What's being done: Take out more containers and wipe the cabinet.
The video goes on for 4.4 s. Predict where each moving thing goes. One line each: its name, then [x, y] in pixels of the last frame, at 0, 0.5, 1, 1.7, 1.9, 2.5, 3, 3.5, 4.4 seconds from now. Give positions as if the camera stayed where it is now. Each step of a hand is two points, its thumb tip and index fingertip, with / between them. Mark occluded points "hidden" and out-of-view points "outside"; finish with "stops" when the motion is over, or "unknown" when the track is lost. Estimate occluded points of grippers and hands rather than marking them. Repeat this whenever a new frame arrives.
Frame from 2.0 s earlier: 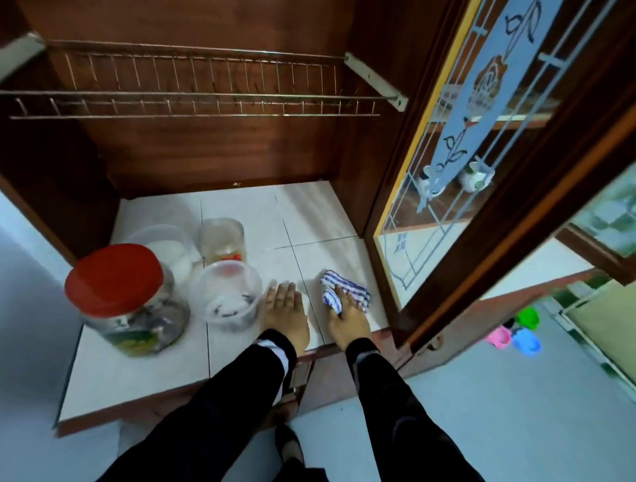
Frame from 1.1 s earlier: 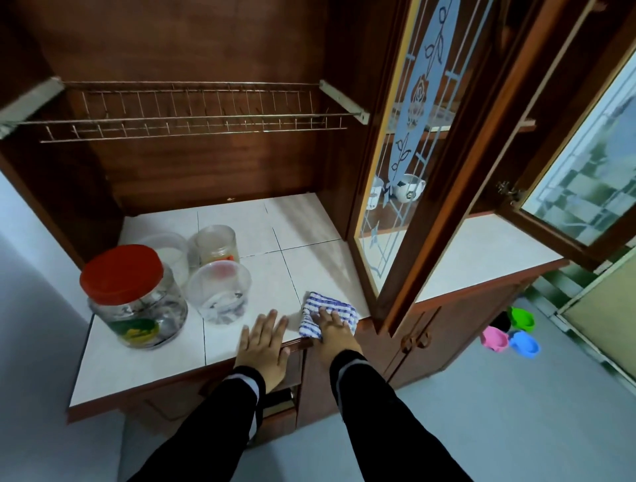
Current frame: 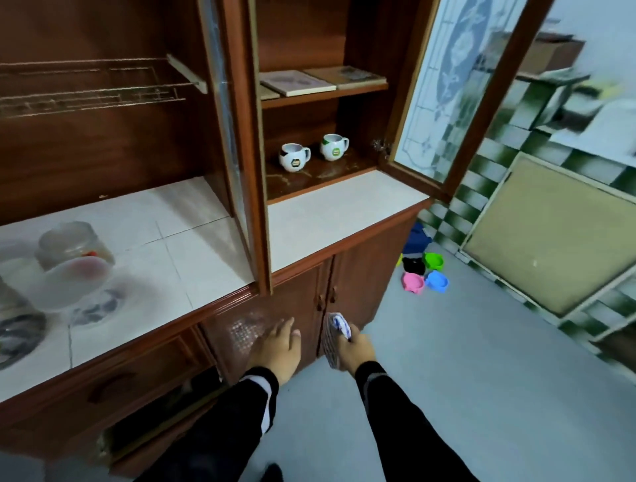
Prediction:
blue and white checkered cloth: [336, 336] [399, 250] [406, 151] [396, 3] outside outside outside outside outside
left hand: [295, 329]/[292, 314] [351, 239]/[349, 230] [363, 146]/[361, 140] outside outside outside outside outside outside
right hand: [338, 334]/[336, 326] [405, 247]/[399, 241] [414, 140]/[407, 141] outside outside outside outside outside outside

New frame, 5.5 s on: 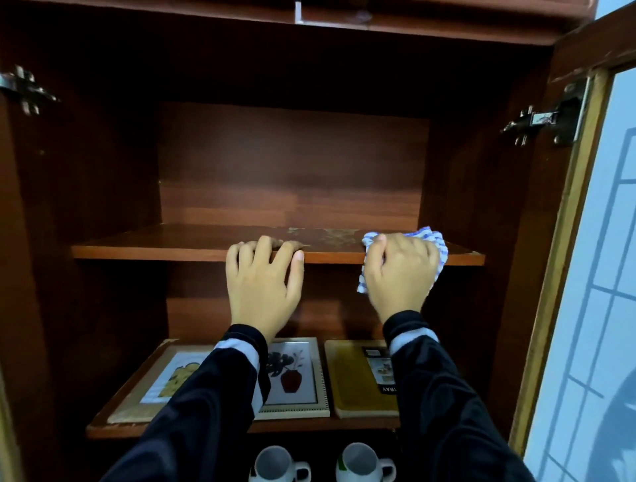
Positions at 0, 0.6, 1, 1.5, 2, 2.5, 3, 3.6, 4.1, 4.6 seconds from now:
blue and white checkered cloth: [401, 256] [385, 257] [437, 252] [427, 256] [441, 254] [436, 255] [416, 258] [395, 258] [380, 259] [359, 260]
left hand: [291, 251]/[288, 247] [290, 252]/[284, 250] [289, 251]/[282, 252] [290, 251]/[283, 253] [292, 251]/[287, 249] [290, 250]/[285, 249] [290, 251]/[286, 249] [291, 250]/[287, 249] [289, 251]/[288, 246] [248, 255]/[244, 245]
right hand: [389, 236]/[383, 255] [372, 237]/[369, 251] [429, 233]/[422, 252] [410, 236]/[407, 253] [443, 234]/[432, 250] [421, 230]/[418, 255] [396, 229]/[395, 261] [395, 231]/[391, 255] [358, 226]/[364, 255] [343, 221]/[337, 239]

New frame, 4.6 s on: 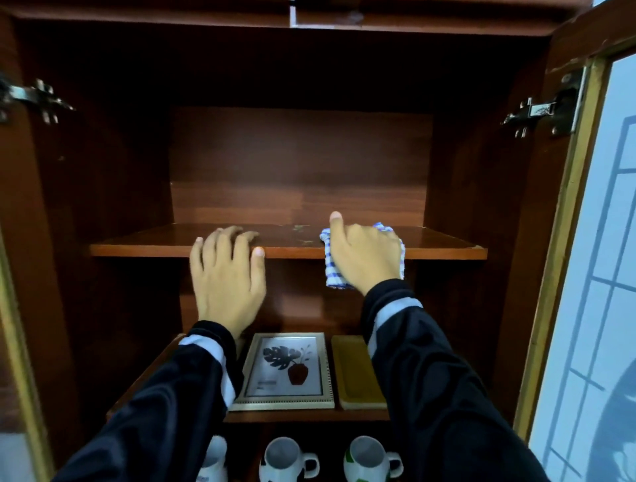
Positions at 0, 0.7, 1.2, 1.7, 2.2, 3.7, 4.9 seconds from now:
blue and white checkered cloth: [360, 255] [327, 267] [311, 262] [308, 255] [270, 256] [164, 252] [164, 251]
left hand: [252, 251]/[249, 242] [241, 253]/[246, 245] [236, 260]/[242, 245] [207, 276]/[216, 238] [141, 277]/[141, 230] [37, 288]/[9, 226] [31, 295]/outside
right hand: [343, 218]/[338, 235] [323, 213]/[316, 236] [301, 220]/[301, 245] [283, 225]/[289, 249] [252, 254]/[246, 232] [143, 262]/[154, 255] [141, 231]/[151, 239]

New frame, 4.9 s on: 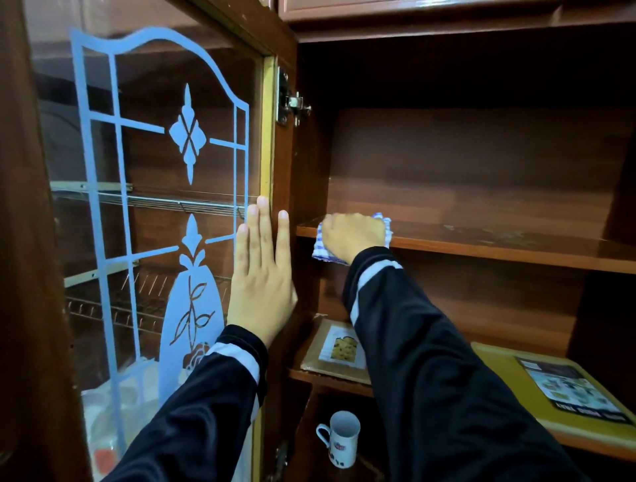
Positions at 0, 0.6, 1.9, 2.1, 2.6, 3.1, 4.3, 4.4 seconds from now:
blue and white checkered cloth: [349, 238] [339, 239] [373, 241] [392, 254] [434, 257] [442, 258] [457, 256] [469, 261]
left hand: [278, 261]/[274, 205] [281, 266]/[276, 207] [291, 270]/[288, 213] [307, 266]/[301, 214] [368, 241]/[358, 234] stops
right hand: [336, 218]/[336, 227] [319, 239]/[318, 227] [359, 215]/[359, 230] [386, 221]/[378, 229] [427, 224]/[415, 233] [436, 218]/[432, 236] [442, 212]/[441, 242] [459, 207]/[456, 243]

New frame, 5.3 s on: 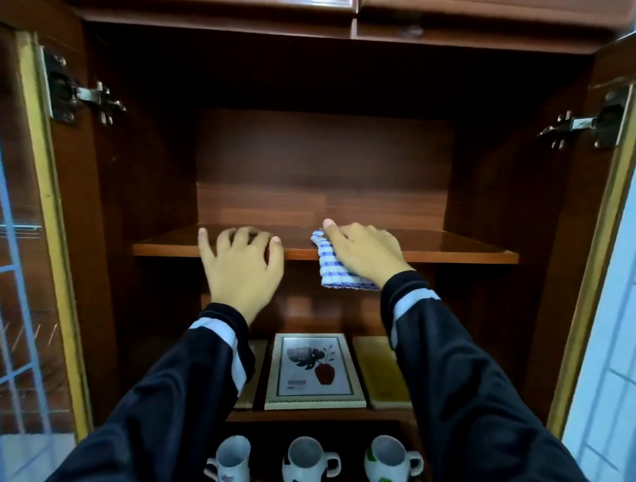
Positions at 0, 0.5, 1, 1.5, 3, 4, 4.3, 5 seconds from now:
blue and white checkered cloth: [347, 263] [375, 265] [399, 266] [402, 263] [445, 258] [471, 253] [454, 253] [395, 248]
left hand: [272, 240]/[267, 243] [300, 243]/[298, 250] [296, 243]/[294, 249] [297, 242]/[298, 248] [297, 242]/[299, 247] [297, 243]/[300, 248] [298, 243]/[298, 248] [294, 250]/[291, 244]
right hand: [330, 216]/[333, 249] [366, 211]/[360, 242] [390, 222]/[396, 258] [389, 223]/[391, 249] [428, 221]/[427, 246] [477, 231]/[464, 250] [454, 232]/[443, 251] [370, 247]/[373, 242]

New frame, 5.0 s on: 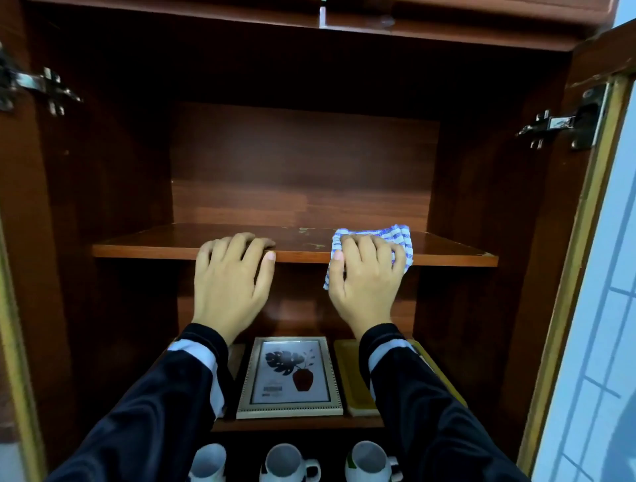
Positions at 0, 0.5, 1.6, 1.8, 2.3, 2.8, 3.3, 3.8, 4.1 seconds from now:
blue and white checkered cloth: [371, 250] [320, 244] [153, 242] [153, 245] [144, 253] [182, 256] [187, 256] [252, 258] [304, 258]
left hand: [265, 252]/[263, 246] [218, 281]/[218, 236] [39, 307]/[19, 245] [40, 307]/[19, 246] [43, 310]/[19, 246] [44, 310]/[20, 246] [45, 309]/[23, 246] [173, 280]/[163, 238] [240, 252]/[238, 243]
right hand: [344, 249]/[349, 243] [279, 261]/[300, 231] [132, 269]/[117, 218] [136, 273]/[129, 228] [107, 236]/[122, 245] [152, 223]/[173, 244] [152, 230]/[173, 245] [232, 235]/[249, 264] [289, 230]/[299, 257]

